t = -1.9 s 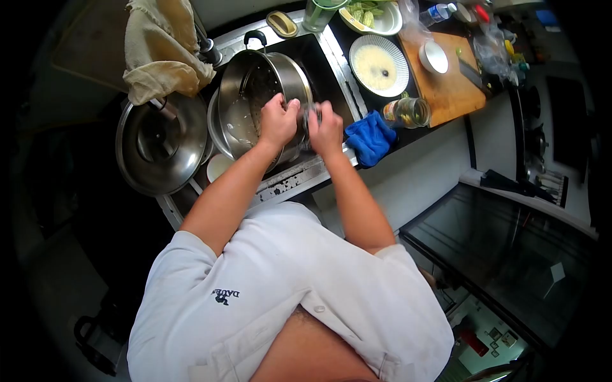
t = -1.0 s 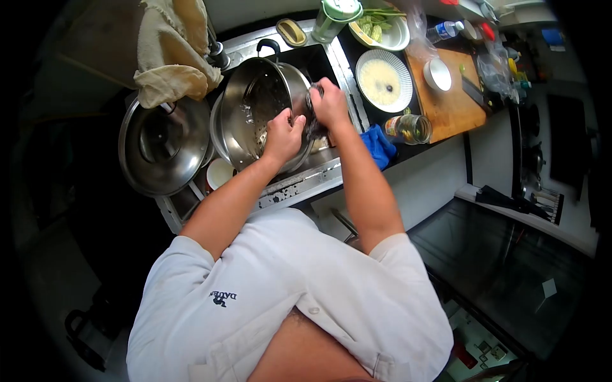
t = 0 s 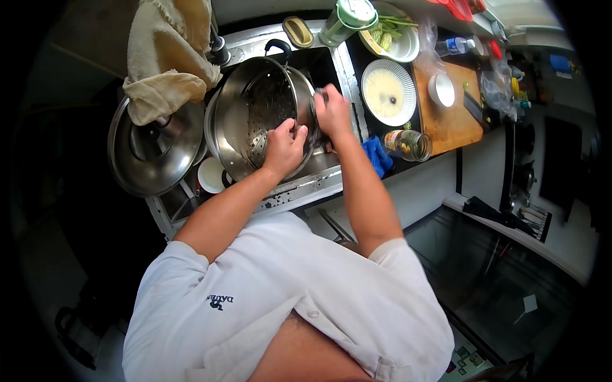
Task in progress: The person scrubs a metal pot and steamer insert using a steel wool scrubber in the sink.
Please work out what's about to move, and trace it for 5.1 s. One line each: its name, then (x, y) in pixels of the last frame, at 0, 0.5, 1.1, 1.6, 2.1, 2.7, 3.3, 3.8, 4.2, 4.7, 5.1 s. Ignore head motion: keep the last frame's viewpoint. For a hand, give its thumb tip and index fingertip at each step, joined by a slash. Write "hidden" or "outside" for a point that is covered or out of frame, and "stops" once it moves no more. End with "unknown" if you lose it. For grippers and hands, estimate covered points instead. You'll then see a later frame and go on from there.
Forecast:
steel steamer insert with black handles: (263, 116) (264, 115) (264, 117) (267, 118) (275, 121) (286, 123) (279, 141) (256, 144) (258, 123) (264, 121) (265, 125)
steel wool scrubber: (320, 100) (323, 108) (320, 97) (322, 99) (324, 112) (330, 124) (331, 106) (292, 101) (281, 95) (297, 97) (311, 93)
left hand: (305, 127)/(297, 137) (305, 129)/(297, 139) (307, 133)/(299, 140) (307, 135)/(299, 144) (308, 139)/(299, 148) (301, 143)/(289, 153) (271, 138)/(257, 130) (239, 124)/(233, 133) (250, 95)/(241, 108) (244, 97)/(237, 111) (242, 109)/(240, 117)
right hand: (317, 95)/(321, 94) (318, 102)/(322, 102) (316, 91)/(321, 90) (319, 96)/(324, 96) (321, 109)/(326, 108) (332, 109)/(337, 106) (329, 102)/(348, 91) (282, 115)/(294, 89) (292, 95)/(288, 79) (300, 85)/(304, 92) (312, 82)/(316, 88)

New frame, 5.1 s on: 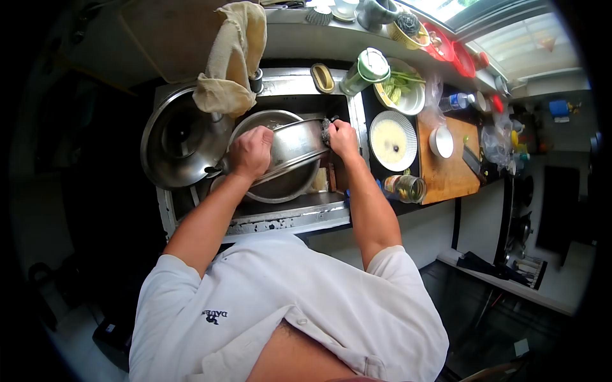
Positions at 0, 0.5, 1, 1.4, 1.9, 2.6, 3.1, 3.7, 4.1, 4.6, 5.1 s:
steel steamer insert with black handles: (287, 149) (283, 153) (279, 158) (281, 156) (281, 151) (283, 149) (287, 153) (279, 165) (293, 157) (289, 153) (286, 155)
steel wool scrubber: (327, 132) (325, 133) (295, 145) (274, 155) (268, 147) (324, 131) (268, 163) (295, 152) (311, 147) (326, 143) (328, 143)
left hand: (271, 131)/(267, 138) (278, 183)/(262, 137) (277, 179)/(269, 138) (280, 175)/(272, 134) (275, 172)/(264, 132) (264, 181)/(249, 137) (273, 184)/(265, 142) (285, 186)/(282, 144) (299, 178)/(299, 134) (267, 182)/(264, 132) (271, 185)/(260, 142)
right hand: (329, 122)/(331, 129) (329, 122)/(332, 129) (301, 138)/(303, 137) (281, 144)/(285, 144) (276, 138)/(279, 138) (329, 123)/(330, 126) (277, 154)/(279, 153) (301, 143)/(304, 143) (302, 140)/(304, 142) (334, 134)/(332, 135) (334, 136)/(333, 139)

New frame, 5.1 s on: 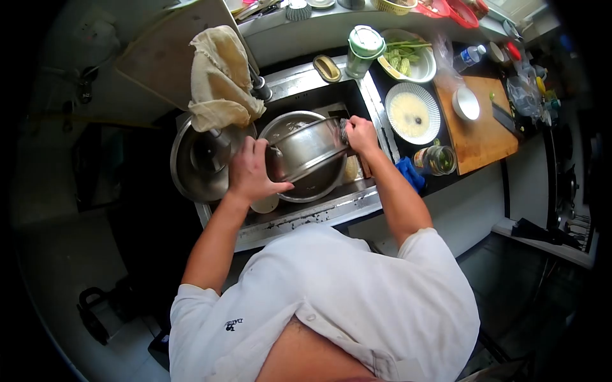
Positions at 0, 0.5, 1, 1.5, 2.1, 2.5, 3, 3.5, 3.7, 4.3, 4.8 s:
steel steamer insert with black handles: (300, 151) (310, 152) (306, 154) (305, 153) (297, 165) (308, 157) (304, 148) (307, 151) (307, 162) (316, 160) (315, 158)
steel wool scrubber: (344, 131) (346, 133) (331, 134) (332, 135) (318, 150) (329, 147) (329, 134) (308, 137) (327, 146) (337, 145) (334, 145)
left hand: (288, 183)/(267, 145) (291, 183)/(274, 145) (294, 186)/(275, 146) (292, 185)/(267, 143) (287, 155)/(280, 155) (313, 135)/(295, 140) (308, 131)/(291, 134) (296, 135)/(287, 138) (303, 140)/(296, 144) (305, 140)/(296, 146) (307, 135)/(297, 142)
right hand: (347, 122)/(348, 126) (348, 124)/(349, 128) (335, 129)/(338, 131) (340, 129)/(339, 130) (324, 146)/(327, 144) (338, 139)/(341, 142) (335, 133)/(337, 136) (306, 147)/(309, 148) (332, 136)/(333, 137) (337, 146)/(338, 150) (332, 145)/(334, 147)

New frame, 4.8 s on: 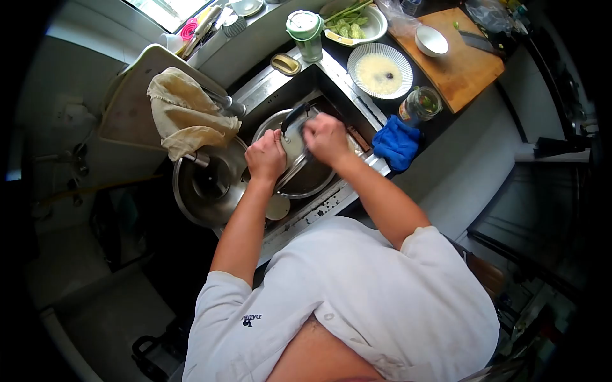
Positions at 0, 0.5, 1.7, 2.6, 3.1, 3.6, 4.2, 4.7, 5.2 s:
steel wool scrubber: (307, 129) (296, 130) (293, 132) (311, 137) (326, 129) (304, 151) (331, 134) (319, 132) (324, 123)
left hand: (278, 130)/(273, 140) (281, 129)/(275, 140) (280, 128)/(275, 139) (284, 134)/(277, 145) (283, 135)/(278, 146) (284, 134)/(280, 146) (283, 139)/(278, 150) stops
right hand: (305, 130)/(308, 131) (300, 136)/(302, 136) (294, 138)/(299, 139) (315, 142)/(318, 144) (329, 129)/(328, 131) (306, 155)/(307, 156) (333, 124)/(334, 128) (315, 121)/(314, 119) (322, 112)/(321, 112)

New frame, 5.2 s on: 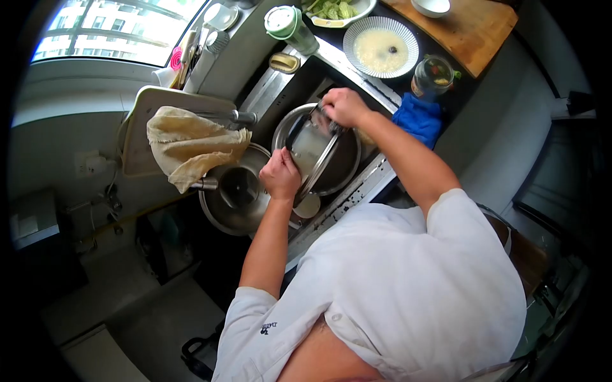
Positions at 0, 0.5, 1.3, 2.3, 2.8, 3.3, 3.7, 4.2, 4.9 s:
steel steamer insert with black handles: (309, 150) (302, 162) (292, 175) (290, 168) (292, 161) (295, 153) (300, 152) stops
steel wool scrubber: (330, 118) (326, 139) (320, 143) (330, 131) (304, 137) (288, 140) (285, 132) (288, 132) (289, 127)
left hand: (286, 148)/(286, 159) (279, 156)/(277, 167) (287, 151)/(267, 154) (281, 143)/(278, 162) (284, 129)/(284, 155) (268, 133)/(285, 146) (273, 135)/(288, 151) stops
right hand: (325, 108)/(325, 106) (321, 130)/(313, 117) (321, 146)/(313, 137) (333, 132)/(327, 126) (308, 142)/(302, 134) (283, 139)/(288, 139) (295, 147)/(291, 135) (289, 144)/(292, 140) (290, 138)/(294, 135)

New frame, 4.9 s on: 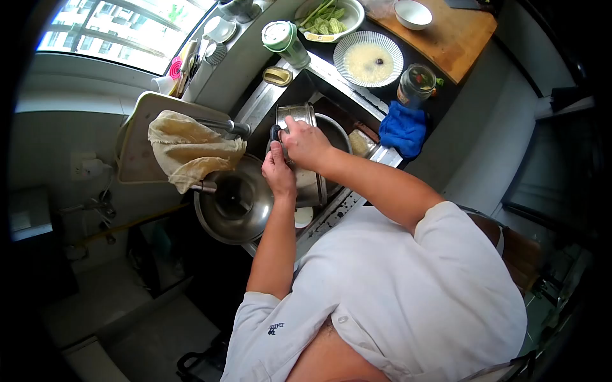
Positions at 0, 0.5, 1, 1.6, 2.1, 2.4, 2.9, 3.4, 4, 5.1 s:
steel steamer insert with black handles: (299, 156) (299, 155) (299, 154) (299, 154) (299, 153) (298, 153) (298, 157) (292, 162) (290, 168) (304, 162)
steel wool scrubber: (285, 133) (285, 142) (286, 136) (284, 140) (283, 139) (284, 146) (283, 140) (276, 147) (276, 128) (298, 125)
left hand: (272, 143)/(288, 156) (272, 147)/(277, 159) (276, 144)/(277, 156) (270, 148)/(275, 155) (275, 150)/(280, 157) (271, 149)/(278, 156) (270, 144)/(284, 148) (263, 145)/(279, 149) (266, 146)/(282, 153) (287, 163)/(294, 169)
right hand: (287, 143)/(290, 141) (290, 157)/(291, 152) (290, 148)/(291, 144) (293, 155)/(290, 148) (286, 151)/(289, 147) (283, 150)/(288, 146) (299, 154)/(289, 153) (291, 157)/(281, 161) (289, 140)/(282, 141) (307, 126)/(292, 123)

